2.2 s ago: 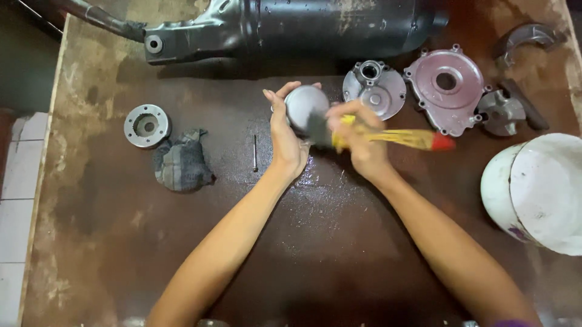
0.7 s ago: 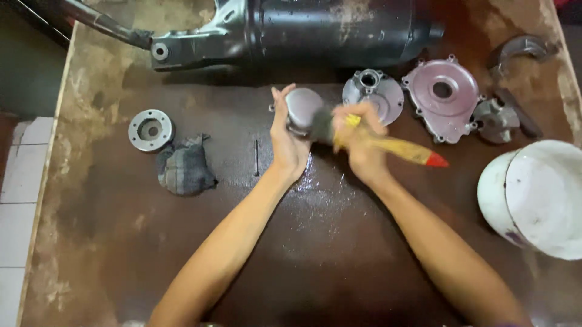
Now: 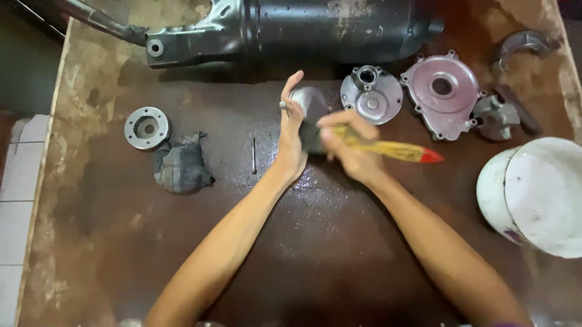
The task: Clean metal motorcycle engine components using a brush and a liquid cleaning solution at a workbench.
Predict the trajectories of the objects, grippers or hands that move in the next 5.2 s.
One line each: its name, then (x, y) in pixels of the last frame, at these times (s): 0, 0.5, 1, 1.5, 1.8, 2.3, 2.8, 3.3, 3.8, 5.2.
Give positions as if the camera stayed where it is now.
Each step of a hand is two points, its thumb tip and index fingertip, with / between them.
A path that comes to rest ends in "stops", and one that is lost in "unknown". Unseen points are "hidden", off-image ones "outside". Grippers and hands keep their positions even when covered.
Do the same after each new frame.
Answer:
yellow paintbrush with red tip: (371, 147) (374, 141) (366, 144) (388, 137) (388, 133) (369, 146) (366, 145) (375, 137) (372, 143) (387, 127)
round silver metal end cap with two lugs: (307, 106) (310, 108) (310, 109) (305, 116) (305, 117) (315, 113) (301, 116) (299, 116) (299, 115) (317, 118)
left hand: (282, 102)/(298, 74) (281, 99)/(298, 70) (273, 89)/(305, 85) (260, 95)/(299, 97) (259, 95)/(303, 103) (277, 94)/(311, 79) (274, 89)/(309, 82) (275, 93)/(308, 80) (274, 90)/(307, 77) (297, 99)/(318, 88)
right hand: (327, 127)/(327, 118) (336, 119)/(337, 112) (329, 122)/(329, 117) (353, 113)/(351, 106) (350, 117)/(348, 111) (333, 123)/(334, 115) (327, 127)/(326, 120) (336, 119)/(335, 115) (336, 122)/(335, 117) (342, 115)/(338, 109)

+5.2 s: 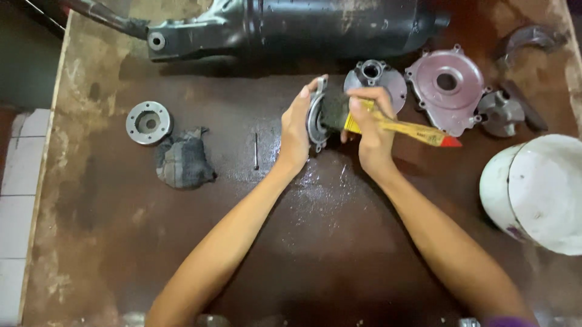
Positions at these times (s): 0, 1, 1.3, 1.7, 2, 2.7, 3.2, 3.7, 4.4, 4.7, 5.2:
yellow paintbrush with red tip: (389, 124) (382, 128) (378, 136) (390, 122) (388, 124) (390, 120) (389, 125) (377, 128) (410, 136) outside outside
round silver metal end cap with two lugs: (318, 115) (303, 109) (303, 109) (306, 111) (307, 110) (308, 108) (310, 112) (317, 110) (321, 123) (320, 120) (321, 117)
left hand: (299, 95)/(320, 84) (277, 90)/(306, 78) (277, 86)/(308, 74) (277, 88)/(310, 77) (280, 89)/(313, 79) (280, 85)/(314, 74) (280, 85)/(314, 73) (292, 86)/(317, 77) (298, 96)/(323, 86) (299, 93)/(332, 85) (296, 90)/(322, 84)
right hand: (344, 112)/(340, 106) (336, 114)/(333, 110) (339, 115)/(340, 111) (345, 104)/(356, 100) (343, 111)/(355, 106) (345, 107)/(354, 102) (345, 109)/(354, 103) (340, 112)/(350, 104) (359, 125)/(367, 115) (573, 160)/outside (551, 125)/(558, 124)

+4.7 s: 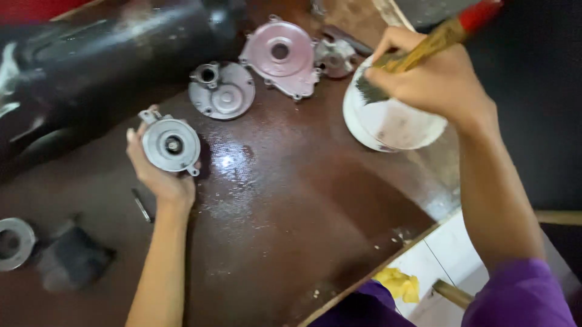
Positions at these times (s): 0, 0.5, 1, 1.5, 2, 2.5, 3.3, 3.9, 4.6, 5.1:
yellow paintbrush with red tip: (423, 52) (402, 55) (201, 116) (212, 123) (226, 121) (225, 117) (221, 117) (218, 139) (217, 129) (217, 124)
round silver metal end cap with two lugs: (171, 144) (174, 140) (169, 142) (164, 141) (167, 141) (152, 138) (155, 140) (164, 135) (163, 139) (157, 139)
left hand: (127, 133)/(162, 107) (125, 132)/(155, 110) (121, 137)/(144, 110) (114, 131)/(139, 106) (117, 134)/(139, 108) (105, 138)/(128, 107) (110, 136)/(135, 107) (115, 130)/(141, 104) (120, 130)/(146, 107) (112, 134)/(134, 109)
right hand: (364, 76)/(376, 63) (331, 57)/(340, 53) (154, 136)/(160, 130) (167, 140)/(169, 132) (181, 127)/(185, 120) (178, 114)/(182, 109) (174, 118)/(180, 109) (175, 156)/(173, 147) (171, 127)/(174, 117) (177, 131)/(182, 126)

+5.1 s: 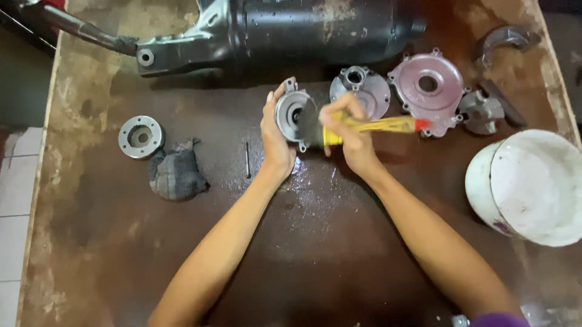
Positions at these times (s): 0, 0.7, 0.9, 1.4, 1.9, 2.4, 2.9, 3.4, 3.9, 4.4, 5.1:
yellow paintbrush with red tip: (362, 128) (362, 131) (371, 117) (372, 119) (369, 125) (361, 127) (362, 127) (364, 132) (363, 134) (365, 130) (369, 121)
round silver metal end cap with two lugs: (296, 115) (292, 115) (296, 113) (295, 115) (301, 117) (300, 118) (305, 119) (307, 117) (305, 124) (303, 122) (304, 111)
left hand: (269, 96)/(292, 83) (263, 95)/(286, 80) (265, 96)/(289, 82) (265, 97)/(289, 82) (269, 98)/(292, 84) (270, 101)/(293, 88) (274, 99)/(297, 84) (279, 96)/(303, 85) (281, 103)/(302, 90) (276, 101)/(297, 88) (274, 92)/(294, 78)
right hand: (326, 119)/(330, 116) (326, 116)/(330, 114) (337, 99)/(338, 98) (339, 101)/(341, 98) (332, 112)/(334, 109) (326, 112)/(330, 111) (325, 119)/(326, 118) (333, 112)/(335, 105) (327, 116)/(330, 108) (334, 106)/(334, 104) (333, 103)/(334, 102)

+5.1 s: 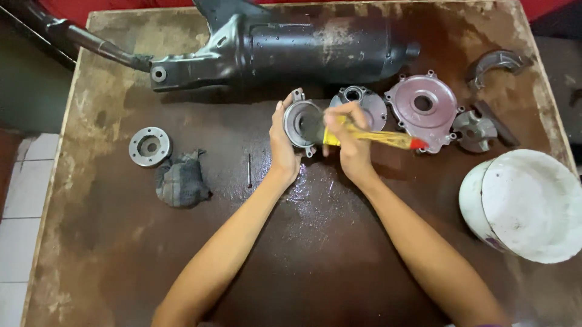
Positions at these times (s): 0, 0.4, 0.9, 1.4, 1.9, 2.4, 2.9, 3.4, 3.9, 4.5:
yellow paintbrush with red tip: (363, 135) (359, 140) (361, 138) (359, 141) (530, 188) outside (351, 149) (353, 147) (354, 151) (369, 136)
right hand: (329, 118)/(330, 117) (324, 125)/(325, 123) (324, 122)/(327, 118) (325, 129)/(326, 129) (466, 171)/(473, 165) (523, 151)/(530, 149) (311, 131)/(314, 126) (317, 128)/(319, 124) (321, 133)/(323, 131) (326, 122)/(326, 120)

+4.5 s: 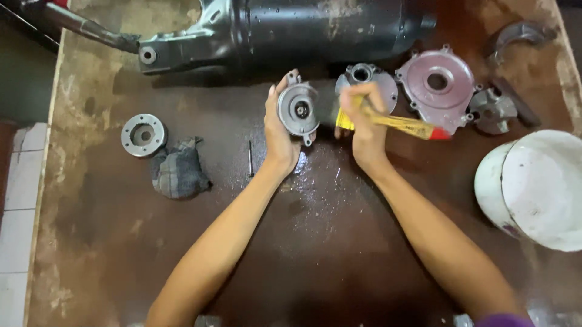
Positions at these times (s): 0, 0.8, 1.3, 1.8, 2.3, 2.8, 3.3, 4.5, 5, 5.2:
yellow paintbrush with red tip: (381, 121) (375, 127) (376, 123) (375, 127) (380, 120) (381, 120) (381, 116) (365, 129) (361, 130) (373, 127)
left hand: (269, 89)/(294, 71) (272, 89)/(296, 75) (283, 88)/(307, 78) (286, 89)/(311, 77) (284, 89)/(308, 80) (282, 89)/(306, 78) (283, 90)/(308, 77) (276, 91)/(298, 78) (275, 89)/(298, 76) (280, 90)/(304, 79)
right hand: (334, 107)/(334, 104) (333, 114)/(336, 113) (337, 108)/(340, 106) (336, 110)/(338, 106) (338, 105)/(339, 105) (337, 107)/(336, 105) (340, 103)/(337, 106) (334, 114)/(334, 113) (332, 117)/(333, 116) (338, 112)/(337, 109)

